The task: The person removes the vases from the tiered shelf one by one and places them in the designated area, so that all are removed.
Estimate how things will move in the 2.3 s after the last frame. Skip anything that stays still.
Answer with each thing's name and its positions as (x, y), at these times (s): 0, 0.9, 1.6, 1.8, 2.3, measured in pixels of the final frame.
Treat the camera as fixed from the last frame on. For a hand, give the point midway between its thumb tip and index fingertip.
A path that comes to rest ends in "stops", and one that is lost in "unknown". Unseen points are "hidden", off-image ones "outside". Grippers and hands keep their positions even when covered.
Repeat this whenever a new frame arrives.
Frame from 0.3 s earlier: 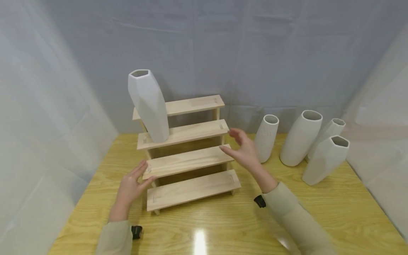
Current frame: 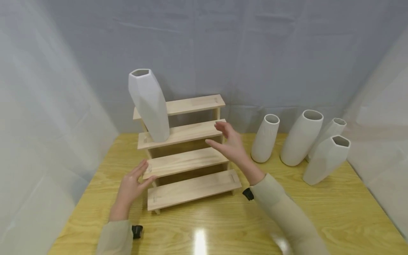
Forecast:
right hand: (206, 131) (169, 118) (155, 108) (152, 107) (150, 108)

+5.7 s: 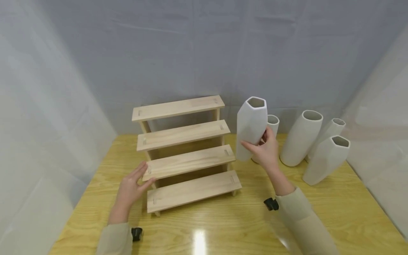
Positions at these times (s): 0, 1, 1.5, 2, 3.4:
white faceted vase: (251, 129) (277, 145) (282, 151) (282, 155) (285, 157)
right hand: (242, 133) (268, 147) (273, 152) (275, 157) (277, 158)

